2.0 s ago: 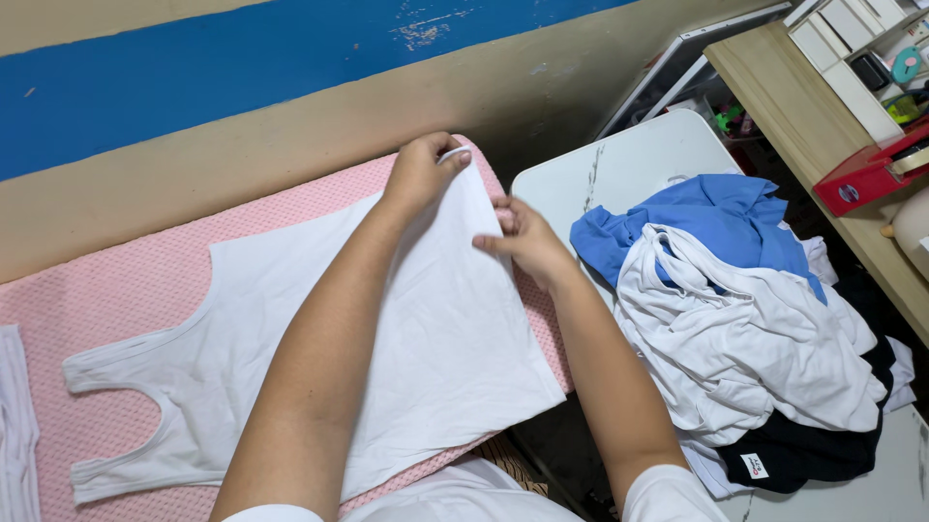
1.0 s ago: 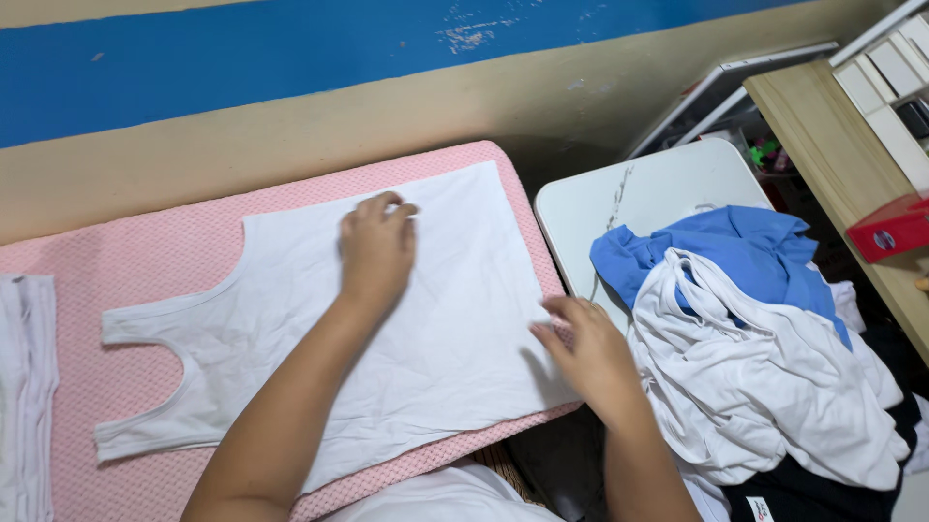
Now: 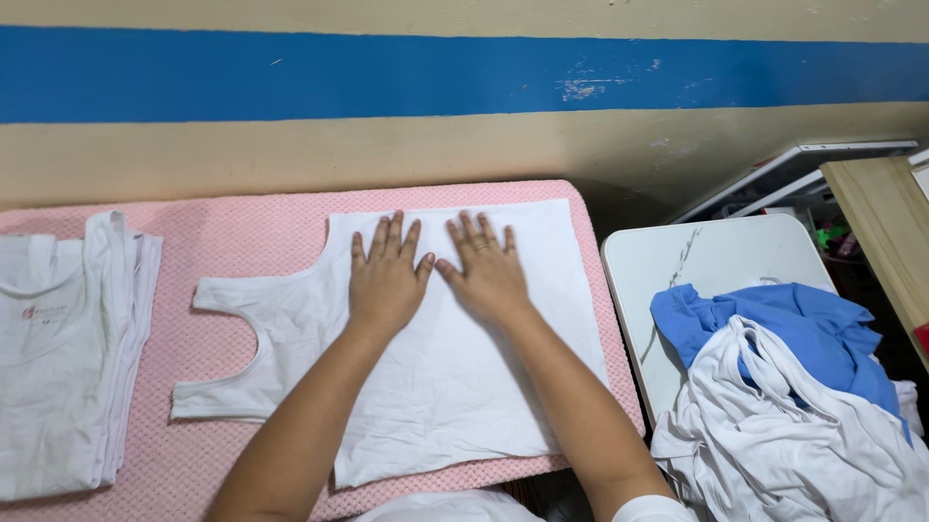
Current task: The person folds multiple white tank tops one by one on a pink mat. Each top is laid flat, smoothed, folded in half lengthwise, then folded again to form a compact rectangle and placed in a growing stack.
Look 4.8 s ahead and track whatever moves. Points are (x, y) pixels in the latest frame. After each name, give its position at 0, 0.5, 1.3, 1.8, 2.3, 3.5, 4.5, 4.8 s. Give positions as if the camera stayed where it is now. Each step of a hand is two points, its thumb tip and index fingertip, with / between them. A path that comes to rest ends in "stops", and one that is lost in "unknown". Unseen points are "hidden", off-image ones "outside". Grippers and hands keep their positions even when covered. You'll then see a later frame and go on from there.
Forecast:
white tank top: (421, 341) (421, 341) (396, 345) (406, 342) (406, 342) (406, 342) (406, 342) (404, 328)
left hand: (425, 256)/(413, 223) (306, 249)/(290, 224) (211, 284)/(194, 278) (414, 338)/(402, 296) (307, 344)/(283, 311) (472, 411)/(458, 355) (345, 494)/(352, 463) (339, 451)/(347, 429)
right hand: (444, 259)/(456, 221) (517, 238)/(550, 204) (528, 234)/(561, 203) (426, 354)/(444, 299) (551, 353)/(592, 313) (433, 408)/(440, 349) (614, 452)/(608, 418) (627, 412)/(627, 400)

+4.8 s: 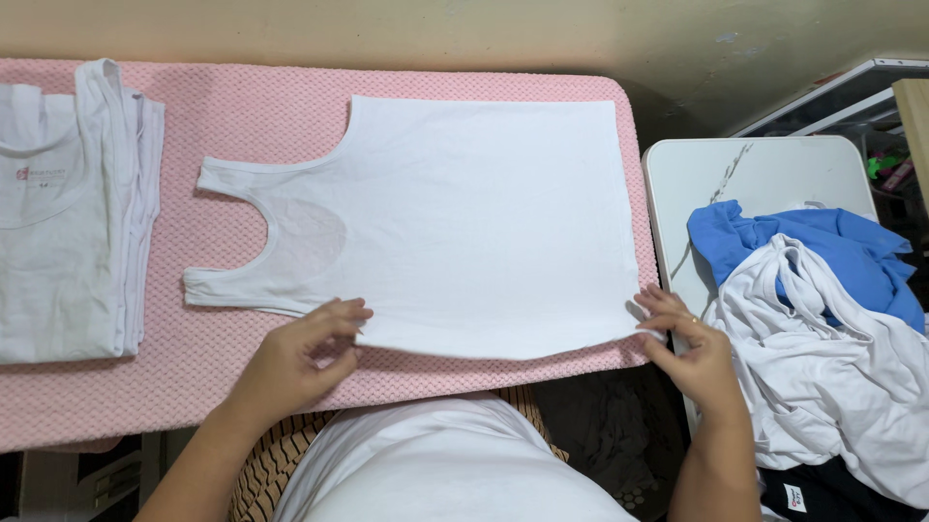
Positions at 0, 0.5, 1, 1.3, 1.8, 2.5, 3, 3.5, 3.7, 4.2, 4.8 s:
white tank top: (436, 229) (436, 212) (434, 211) (441, 211) (441, 211) (441, 211) (442, 216) (434, 244) stops
left hand: (358, 349)/(366, 331) (359, 254)/(350, 242) (366, 283)/(365, 245) (403, 276)/(394, 237) (468, 285)/(454, 234) (390, 200)/(378, 168) (365, 121)/(362, 111) (367, 226)/(367, 211) (367, 235)/(368, 221) (425, 225)/(415, 204) (409, 206)/(384, 163)
right hand: (641, 336)/(642, 325) (622, 229)/(632, 232) (614, 227)/(632, 233) (589, 233)/(613, 213) (480, 287)/(505, 235) (601, 195)/(611, 180) (606, 129)/(609, 120) (623, 221)/(614, 211) (624, 226)/(616, 218) (554, 217)/(552, 200) (558, 196)/(587, 164)

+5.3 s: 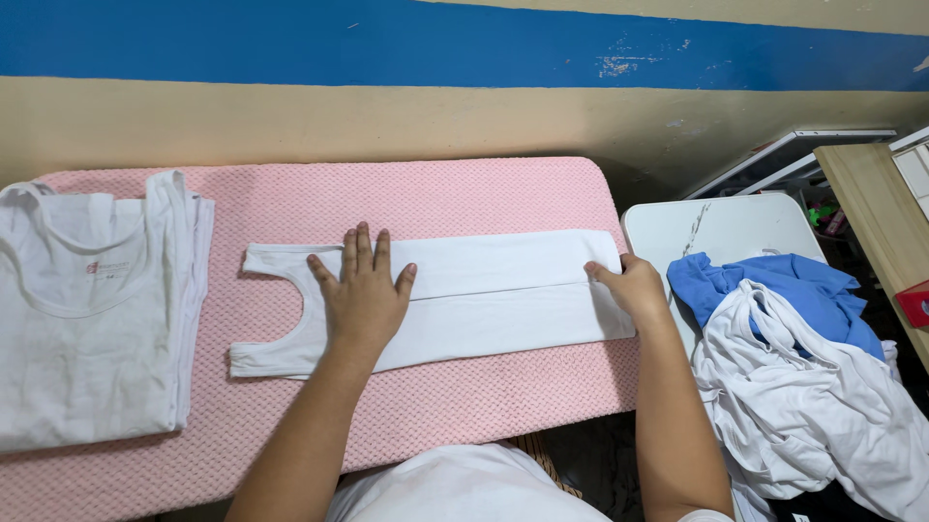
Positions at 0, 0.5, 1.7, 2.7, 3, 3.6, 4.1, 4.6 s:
white tank top: (443, 300) (383, 306) (357, 301) (322, 311) (298, 294) outside (131, 323) (138, 298)
left hand: (411, 267)/(383, 231) (422, 281)/(435, 269) (358, 294)/(324, 252) (344, 294)/(368, 279) (228, 306)/(272, 271) outside (118, 416)/(60, 397) (139, 435)/outside
right hand: (587, 266)/(614, 261) (447, 282)/(442, 261) (354, 356)/(376, 255) (392, 330)/(410, 258) (402, 311)/(311, 354) (36, 233)/(21, 178) (164, 291)/(153, 240) (212, 297)/(222, 241)

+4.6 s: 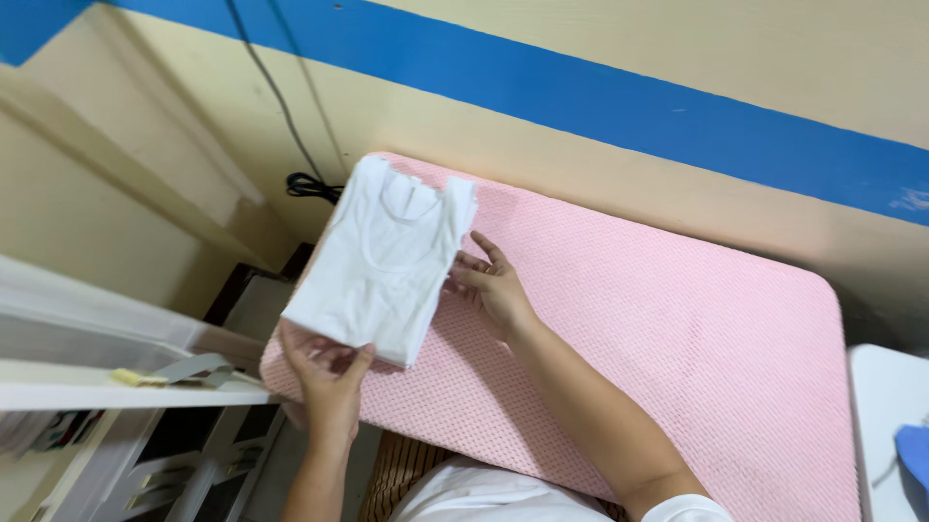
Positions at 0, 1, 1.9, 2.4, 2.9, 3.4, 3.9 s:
white tank top: hidden outside outside (887, 426) (836, 427) (759, 411) (741, 394)
left hand: (368, 351)/(288, 321) (678, 417)/(684, 397) (679, 366)/(685, 349) (728, 423)/(723, 396) (662, 412)/(654, 376) (651, 423)/(656, 362) (646, 342)/(679, 345)
right hand: (460, 273)/(475, 234) outside (876, 441)/(886, 436) (736, 472)/(744, 459) (833, 397)/(820, 391) (718, 376)/(697, 357) (717, 358)/(721, 329)

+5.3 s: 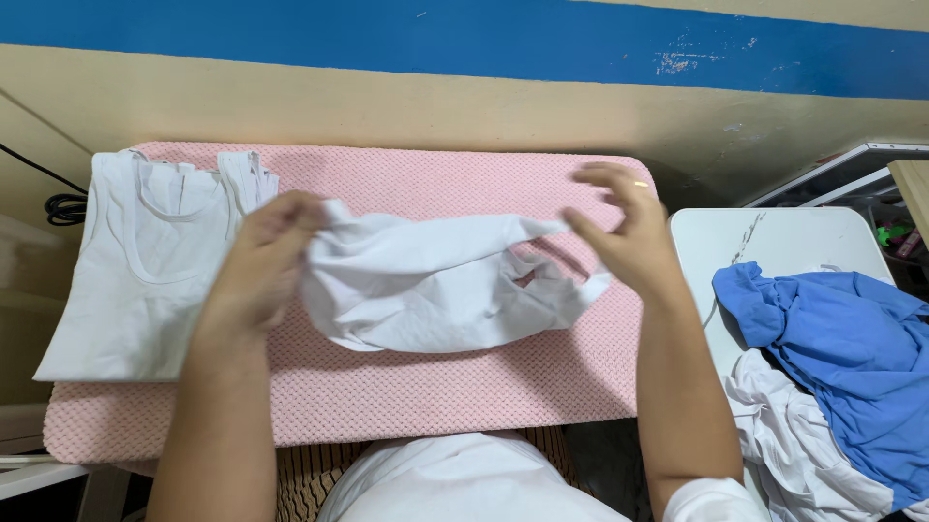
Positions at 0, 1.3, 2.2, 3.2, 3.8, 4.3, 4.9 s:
white tank top: (436, 283) (436, 125) (545, 146) (469, 310) (488, 307) (462, 263) (498, 202)
left hand: (326, 209)/(339, 219) outside (458, 304)/(457, 251) (352, 301)/(331, 308) (396, 247)/(383, 249) (359, 140)/(361, 147) (376, 241)/(371, 230)
right hand: (564, 215)/(572, 182) outside/(715, 3) outside (591, 286)/(603, 275) (653, 271)/(655, 277) (620, 216)/(635, 196) (694, 286)/(727, 278)

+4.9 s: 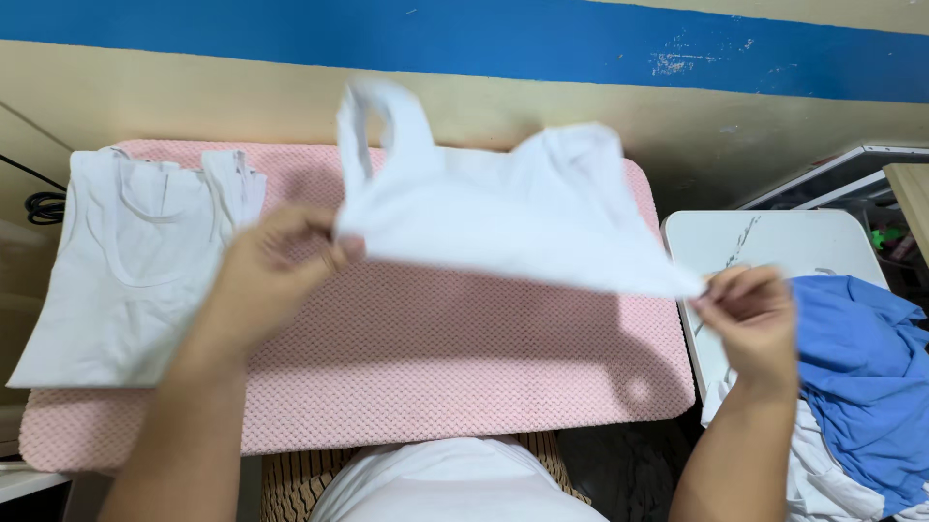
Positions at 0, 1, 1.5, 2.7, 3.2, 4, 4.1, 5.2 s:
white tank top: (493, 210) (501, 288) (485, 280) (459, 301) (452, 304) (479, 303) (479, 301) (519, 295)
left hand: (362, 250)/(357, 237) (387, 397)/(382, 379) (352, 254)/(347, 234) (295, 331)/(290, 317) (292, 258)/(298, 252) (421, 215)/(401, 220) (422, 203)/(408, 213) (342, 203)/(351, 184)
right hand: (694, 303)/(729, 297) (661, 400)/(661, 392) (566, 300)/(582, 275) (570, 300)/(586, 273) (545, 211)/(565, 211) (616, 222)/(623, 190) (629, 226)/(631, 200) (792, 267)/(834, 238)

